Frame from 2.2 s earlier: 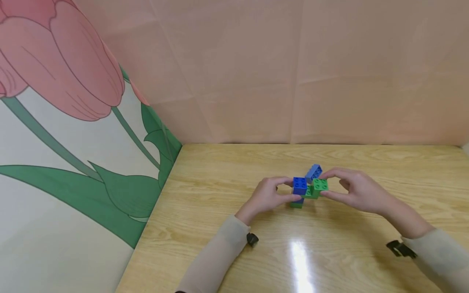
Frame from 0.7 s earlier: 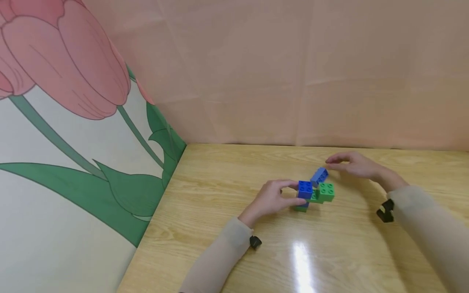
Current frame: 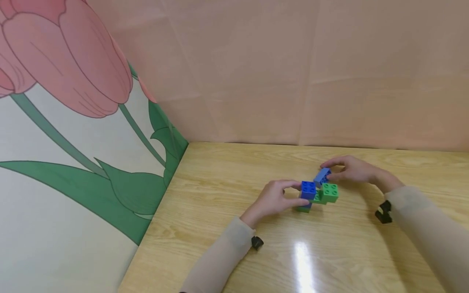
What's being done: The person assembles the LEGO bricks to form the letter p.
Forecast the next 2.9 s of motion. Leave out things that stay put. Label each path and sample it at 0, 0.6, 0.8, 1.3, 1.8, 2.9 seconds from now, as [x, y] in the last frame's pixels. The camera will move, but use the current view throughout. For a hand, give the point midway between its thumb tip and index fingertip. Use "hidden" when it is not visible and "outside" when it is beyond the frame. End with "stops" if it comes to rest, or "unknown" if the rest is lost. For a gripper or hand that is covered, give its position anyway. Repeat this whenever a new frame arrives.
long light blue brick: [322, 176] [322, 174] [323, 175] [322, 177] [321, 179] [328, 165]
right hand: [333, 173] [336, 173] [337, 174] [337, 174] [337, 177] [347, 167]

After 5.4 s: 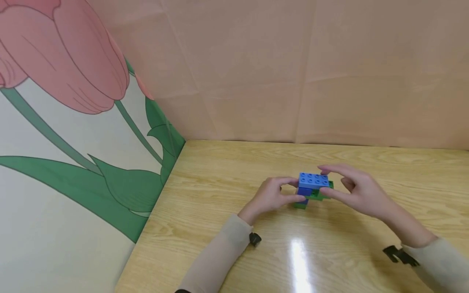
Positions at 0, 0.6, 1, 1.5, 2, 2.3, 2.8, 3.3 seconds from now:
long light blue brick: [314, 181] [314, 180] [314, 181] [314, 180] [314, 182] [314, 182] [313, 181] [309, 172]
right hand: [329, 182] [322, 182] [321, 183] [321, 183] [321, 183] [330, 184] [339, 191] [333, 186]

